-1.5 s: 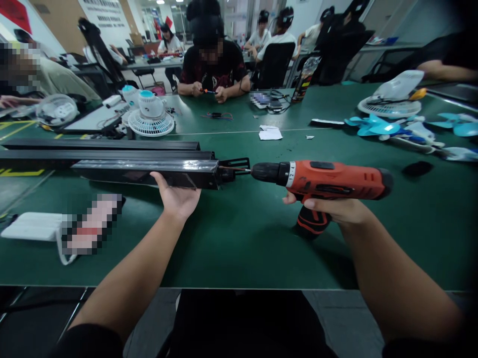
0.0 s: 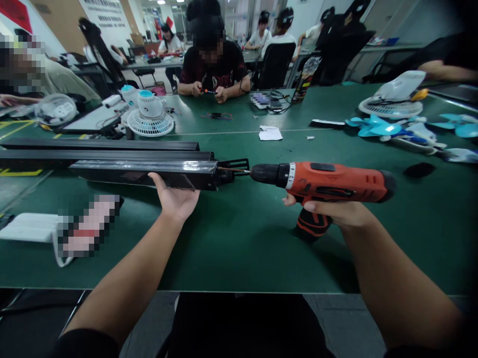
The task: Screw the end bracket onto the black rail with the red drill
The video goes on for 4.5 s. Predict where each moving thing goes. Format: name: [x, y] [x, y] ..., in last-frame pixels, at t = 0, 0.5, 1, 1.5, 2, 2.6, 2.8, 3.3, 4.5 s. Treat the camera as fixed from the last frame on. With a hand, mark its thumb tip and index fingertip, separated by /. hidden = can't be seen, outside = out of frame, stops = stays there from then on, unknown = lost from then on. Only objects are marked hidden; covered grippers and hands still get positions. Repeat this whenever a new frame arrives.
right hand: [297, 205]/[291, 188] [297, 204]/[291, 187] [298, 205]/[291, 190] [299, 206]/[292, 200] stops

